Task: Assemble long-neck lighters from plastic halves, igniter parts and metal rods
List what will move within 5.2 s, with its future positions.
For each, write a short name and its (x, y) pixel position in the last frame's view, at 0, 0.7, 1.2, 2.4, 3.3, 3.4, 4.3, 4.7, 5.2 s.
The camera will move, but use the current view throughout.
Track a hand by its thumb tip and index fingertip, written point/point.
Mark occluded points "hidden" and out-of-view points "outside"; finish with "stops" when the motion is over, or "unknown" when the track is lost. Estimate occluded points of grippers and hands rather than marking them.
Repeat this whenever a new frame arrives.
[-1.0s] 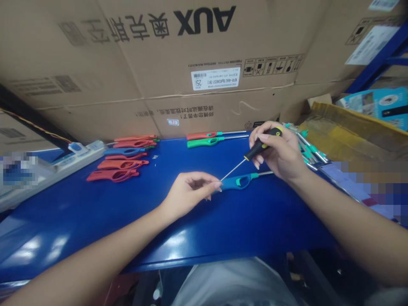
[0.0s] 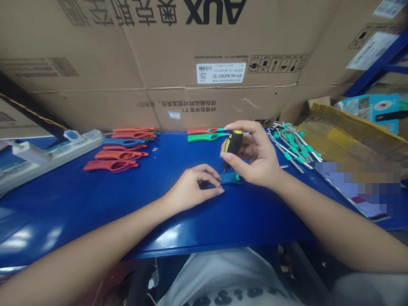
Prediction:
black and yellow screwdriver: (231, 149) (229, 153) (227, 157) (226, 157) (221, 157) (223, 157) (223, 159) (222, 157) (228, 157)
right hand: (222, 160)/(228, 130) (220, 166)/(226, 137) (218, 169)/(222, 141) (216, 166)/(218, 140) (230, 153)/(210, 132) (222, 162)/(212, 139) (229, 157)/(210, 140) (232, 152)/(209, 136) (218, 166)/(214, 145)

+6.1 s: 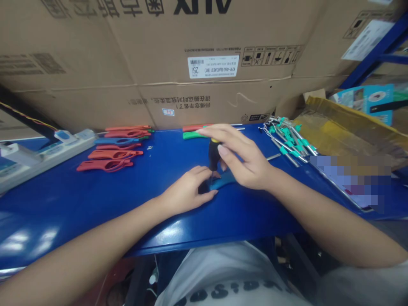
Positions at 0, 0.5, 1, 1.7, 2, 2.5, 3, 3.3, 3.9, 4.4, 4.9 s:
black and yellow screwdriver: (214, 156) (215, 157) (226, 157) (225, 158) (219, 157) (218, 159) (215, 158) (215, 156) (225, 166) (216, 158) (216, 158)
right hand: (220, 153)/(200, 138) (221, 153)/(204, 139) (214, 164)/(210, 146) (211, 165)/(207, 150) (215, 152)/(208, 141) (217, 156)/(205, 145) (218, 151)/(201, 142) (223, 148)/(200, 140) (222, 171)/(211, 153) (222, 149)/(206, 146) (212, 160)/(203, 149)

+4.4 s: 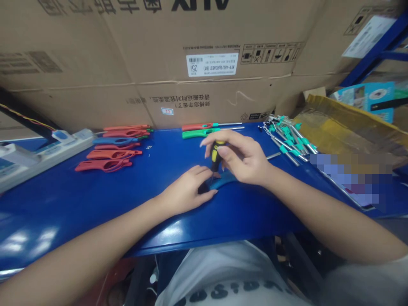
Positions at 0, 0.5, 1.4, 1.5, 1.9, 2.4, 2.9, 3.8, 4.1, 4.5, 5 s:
black and yellow screwdriver: (215, 158) (215, 159) (268, 127) (264, 130) (255, 141) (259, 142) hidden hidden (272, 140) stops
blue long-neck lighter: (224, 178) (222, 181) (205, 128) (202, 122) stops
blue plastic lighter half: (117, 139) (117, 139) (117, 139) (117, 139) (117, 139) (117, 139) (120, 136) (126, 130) (204, 164) (213, 169) (216, 162)
blue plastic lighter half: (117, 142) (117, 142) (117, 142) (117, 142) (117, 142) (117, 142) (120, 139) (126, 132) (208, 167) (214, 173) (217, 167)
left hand: (216, 191)/(221, 179) (216, 191)/(218, 182) (187, 137)/(190, 133) (187, 130)/(191, 127) (189, 127)/(193, 123) (189, 126)/(190, 123) (140, 136)/(136, 133) (132, 134)/(129, 134) (213, 177)/(208, 177) (216, 180)/(217, 157) (209, 173)/(210, 155)
right hand: (221, 149)/(205, 146) (211, 160)/(202, 149) (262, 123)/(259, 121) (259, 127)/(255, 125) (254, 144)/(249, 142) (259, 145)/(256, 142) (254, 145)/(253, 138) (239, 147)/(236, 146) (227, 176)/(219, 165) (232, 176)/(230, 177) (234, 164)/(236, 165)

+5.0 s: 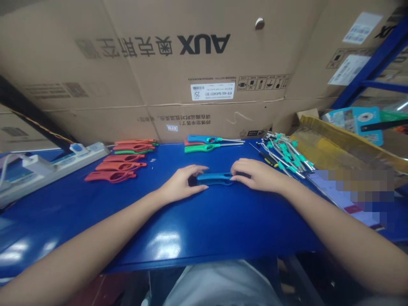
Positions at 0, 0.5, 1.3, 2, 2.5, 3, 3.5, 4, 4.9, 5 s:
blue plastic lighter half: (214, 177) (220, 191) (223, 193) (220, 191) (213, 191) stops
blue plastic lighter half: (214, 182) (215, 179) (209, 176) stops
metal rod with wired igniter: hidden hidden hidden (279, 149) (260, 145) (231, 171) (232, 186) (230, 176) (231, 190) (231, 191)
left hand: (208, 187)/(209, 170) (207, 185)/(209, 170) (207, 191)/(211, 185) (201, 188)/(208, 183) (189, 188)/(201, 183) (205, 185)/(205, 181) (205, 182)/(206, 181) (204, 182)/(204, 184) (206, 189)/(210, 188) (206, 189)/(210, 188)
right hand: (231, 179)/(234, 180) (233, 180)/(240, 185) (280, 158)/(278, 157) (276, 157)/(279, 158) (259, 152)/(257, 152) (232, 175)/(229, 174) (235, 187)/(232, 191) (232, 178)/(231, 180) (235, 193)/(232, 194) (234, 194)/(232, 195)

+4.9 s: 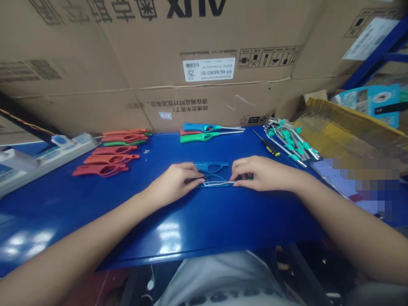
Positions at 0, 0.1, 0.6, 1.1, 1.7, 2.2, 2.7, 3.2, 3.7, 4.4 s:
metal rod with wired igniter: (231, 182) (231, 182) (229, 184) (229, 185) (228, 186) (229, 185) (219, 186) (219, 182) (222, 182) (224, 185)
left hand: (204, 181)/(208, 180) (204, 181)/(208, 180) (204, 182)/(206, 183) (204, 183)/(206, 184) (205, 184)/(208, 184) (206, 184)/(209, 183) (205, 184)/(208, 184) (200, 183)/(202, 185) (200, 184)/(201, 186) (202, 195)/(200, 194)
right hand: (235, 185)/(232, 185) (234, 186)/(232, 186) (234, 185)/(237, 190) (233, 183)/(236, 188) (228, 186)/(227, 185) (230, 183)/(233, 185) (222, 190)/(219, 188) (222, 185)/(221, 184) (224, 185)/(221, 185) (219, 190)/(225, 191)

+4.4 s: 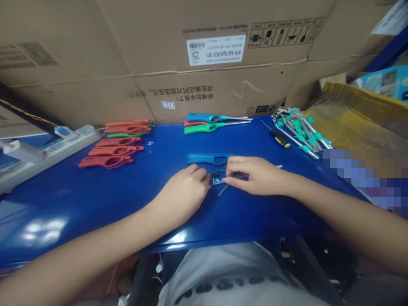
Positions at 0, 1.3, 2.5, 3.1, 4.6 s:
left hand: (208, 187)/(206, 185) (215, 184)/(221, 171) (214, 177)/(220, 170) (214, 177)/(219, 170) (216, 177)/(218, 172)
right hand: (226, 182)/(232, 182) (234, 178)/(229, 176) (232, 179)/(225, 178) stops

